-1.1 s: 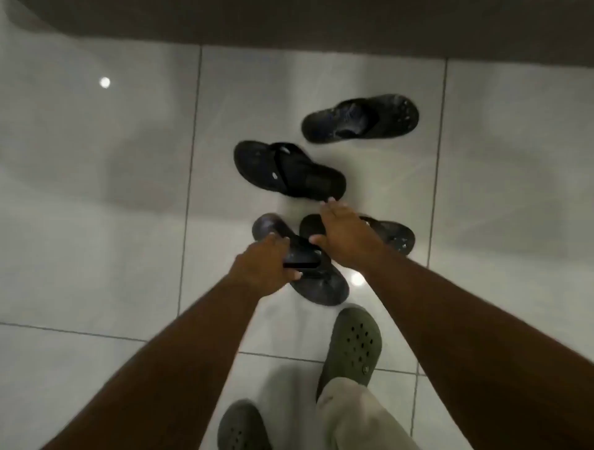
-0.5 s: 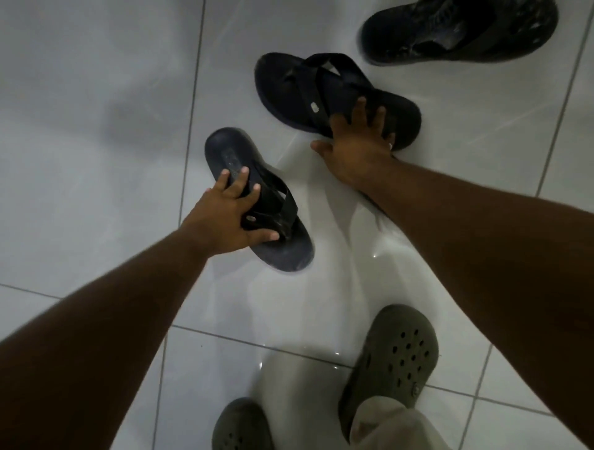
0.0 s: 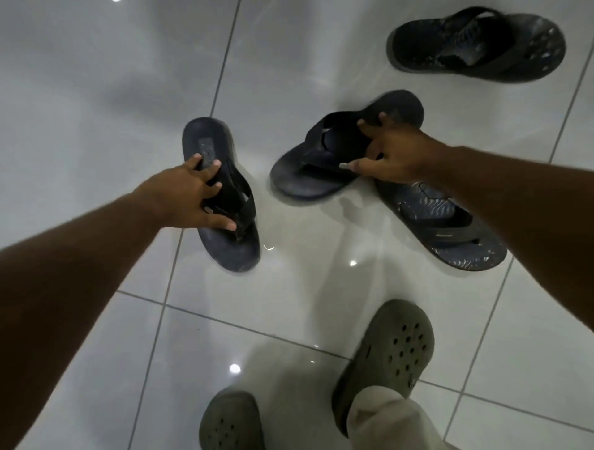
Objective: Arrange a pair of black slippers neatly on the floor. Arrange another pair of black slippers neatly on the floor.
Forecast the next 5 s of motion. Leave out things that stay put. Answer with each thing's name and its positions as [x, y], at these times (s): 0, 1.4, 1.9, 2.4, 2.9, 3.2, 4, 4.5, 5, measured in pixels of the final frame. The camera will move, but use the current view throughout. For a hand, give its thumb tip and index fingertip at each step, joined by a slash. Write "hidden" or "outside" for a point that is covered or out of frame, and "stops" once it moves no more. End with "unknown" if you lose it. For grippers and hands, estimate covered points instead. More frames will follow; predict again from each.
black flip-flop with silver strap badge: [345, 147] [289, 202] [281, 202] stops
black flip-flop with white-speckled patterned sole: [438, 218] [438, 218] [443, 212] [420, 199] [406, 194] [400, 205] [388, 230] [502, 267] outside
black flip-flop with white-speckled patterned sole: [476, 45] [476, 45] [478, 43] [491, 99] [455, 209] [447, 216] [433, 236] [528, 271] outside
left hand: [235, 225]/[218, 189] [249, 204]/[234, 201] [465, 208]/[430, 186] [455, 220]/[433, 164] [412, 238]/[413, 184] [399, 247]/[402, 208] [375, 271]/[384, 225] [478, 306]/[487, 259] [569, 332]/[575, 282]
right hand: [350, 167]/[366, 174] [307, 220]/[298, 187] [477, 98]/[468, 47] [485, 134]/[492, 98] [440, 234]/[464, 198] [431, 251]/[442, 216] [414, 264]/[427, 235] [515, 301]/[530, 273] [593, 318]/outside

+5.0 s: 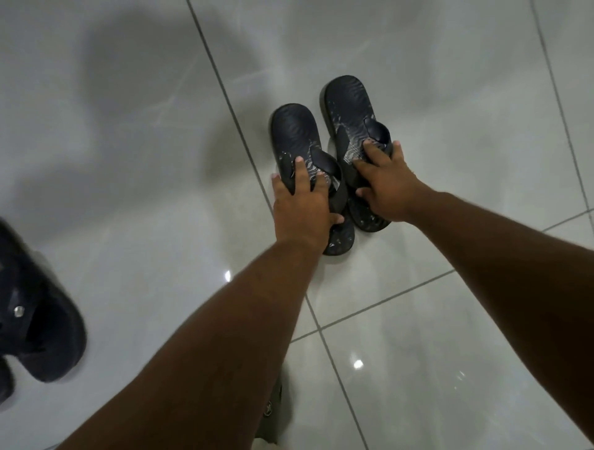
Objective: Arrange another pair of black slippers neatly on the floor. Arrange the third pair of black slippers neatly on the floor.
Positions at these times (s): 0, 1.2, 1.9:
black flip-flop with silver strap badge: [5, 380] outside outside
black flip-flop with silver strap badge: [30, 302] [32, 294] outside
black flip-flop with white-speckled patterned sole: [312, 178] [126, 251] hidden
left hand: [342, 217]/[321, 171] outside outside
right hand: [359, 188]/[358, 153] [3, 347]/[11, 303] outside

